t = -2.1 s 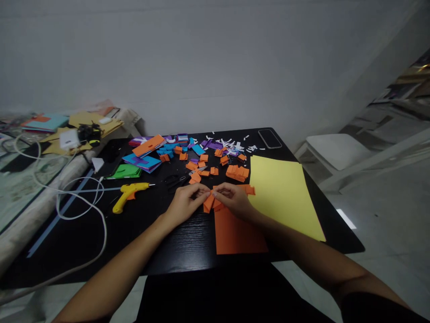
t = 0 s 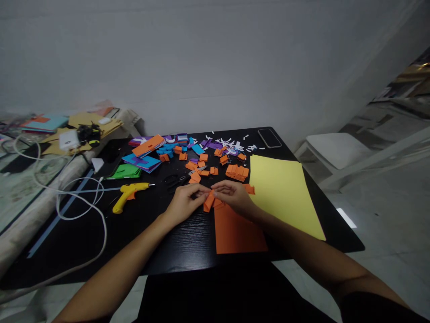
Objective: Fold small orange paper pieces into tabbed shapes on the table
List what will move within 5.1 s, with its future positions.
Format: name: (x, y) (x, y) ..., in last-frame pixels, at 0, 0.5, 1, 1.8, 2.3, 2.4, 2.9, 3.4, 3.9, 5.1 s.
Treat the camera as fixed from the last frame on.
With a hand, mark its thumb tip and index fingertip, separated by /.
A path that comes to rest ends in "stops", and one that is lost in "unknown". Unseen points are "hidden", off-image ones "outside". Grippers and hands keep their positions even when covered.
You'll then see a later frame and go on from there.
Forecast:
left hand: (207, 194)/(211, 193) (211, 194)/(206, 196) (213, 197)/(207, 195) (208, 192)/(204, 196) (209, 193)/(203, 197) (209, 193)/(203, 197) (209, 195)/(210, 194) (208, 195)/(209, 194) (208, 194)/(209, 193) (202, 203)/(212, 201)

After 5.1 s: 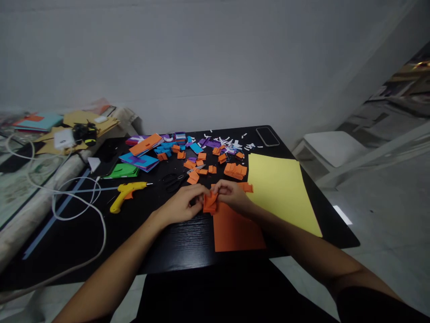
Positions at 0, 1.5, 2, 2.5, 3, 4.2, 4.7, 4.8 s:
orange folded paper piece with tabs: (210, 201) (208, 193) (208, 193) (207, 193) (207, 194) (209, 190) stops
left hand: (200, 202)/(210, 199) (207, 189)/(203, 188) (209, 197)/(205, 188) (210, 202)/(208, 189) (211, 200)/(208, 189) (206, 188)/(202, 194) (209, 191)/(201, 197) (208, 191)/(200, 197)
right hand: (212, 199)/(216, 193) (209, 194)/(212, 190) (208, 197)/(211, 190) (210, 193)/(213, 184) (211, 191)/(214, 183) (210, 191)/(213, 196) stops

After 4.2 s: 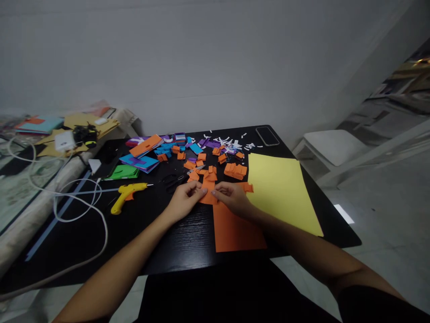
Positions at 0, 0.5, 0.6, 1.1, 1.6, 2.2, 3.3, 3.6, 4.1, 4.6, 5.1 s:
orange folded paper piece with tabs: (209, 190) (208, 191) (208, 190) (205, 187) (209, 188) (210, 185) (210, 197) (208, 197) (208, 199) (208, 198) (207, 201)
left hand: (206, 188)/(202, 194) (209, 191)/(201, 197) (208, 191)/(201, 197) (208, 189)/(199, 195) (205, 187)/(200, 194) (203, 184)/(202, 186) (205, 190)/(204, 182) (208, 193)/(204, 193) (206, 191)/(207, 191) (204, 198)/(208, 191) (209, 192)/(207, 198)
right hand: (210, 192)/(214, 196) (209, 194)/(212, 197) (209, 194)/(213, 197) (210, 192)/(212, 192) (210, 191)/(216, 191) (212, 188)/(215, 189) (210, 196)/(214, 186) (211, 195)/(211, 190) (212, 193)/(211, 190) (208, 194)/(210, 193) (206, 198)/(209, 200)

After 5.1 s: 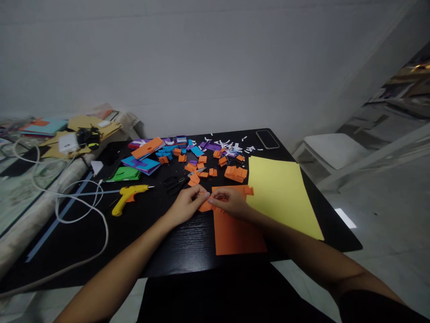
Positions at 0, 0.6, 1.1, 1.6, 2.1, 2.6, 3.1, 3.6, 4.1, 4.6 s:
orange folded paper piece with tabs: (208, 204) (207, 204) (208, 196) (208, 201) (207, 203) (208, 199) (209, 201) (207, 192) (211, 198) (210, 198)
left hand: (210, 194)/(207, 200) (209, 192)/(202, 200) (212, 199)/(207, 199) (211, 196)/(207, 196) (209, 197)/(209, 196) (206, 196)/(210, 196) (207, 196)/(207, 199) (204, 188)/(203, 191) (210, 194)/(206, 197) (210, 195)/(205, 199)
right hand: (206, 201)/(210, 202) (208, 201)/(212, 203) (210, 197)/(214, 194) (209, 205)/(210, 197) (209, 198)/(213, 194) (214, 193)/(212, 193) (209, 196)/(211, 197) (215, 184)/(217, 187) (211, 193)/(216, 190) (210, 196)/(215, 191)

